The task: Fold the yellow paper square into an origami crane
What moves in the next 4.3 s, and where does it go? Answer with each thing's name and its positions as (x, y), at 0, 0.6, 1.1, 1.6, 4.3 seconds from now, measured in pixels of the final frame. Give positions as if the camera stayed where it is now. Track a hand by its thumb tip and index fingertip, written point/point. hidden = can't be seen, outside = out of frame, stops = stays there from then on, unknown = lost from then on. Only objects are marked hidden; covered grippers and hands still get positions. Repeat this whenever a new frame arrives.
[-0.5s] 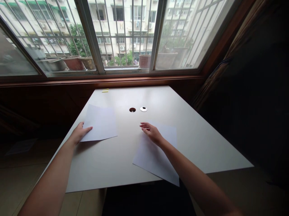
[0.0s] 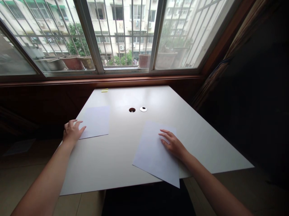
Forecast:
stack of white paper: (94, 122) (94, 115) stops
single white paper sheet: (156, 153) (154, 151) (129, 145) (131, 145) (87, 129)
left hand: (86, 126)/(83, 122) (95, 141)/(97, 133) (94, 134)/(96, 128) (115, 155)/(119, 143) (74, 128)/(73, 126)
right hand: (163, 140)/(158, 135) (165, 144)/(161, 137) (138, 137)/(136, 130) (149, 143)/(145, 135) (146, 139)/(143, 133)

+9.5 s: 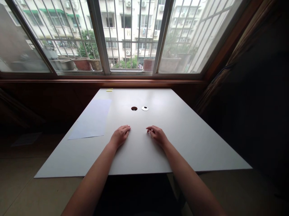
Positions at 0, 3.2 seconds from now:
right hand: (150, 131)/(146, 130) (163, 141)/(157, 133)

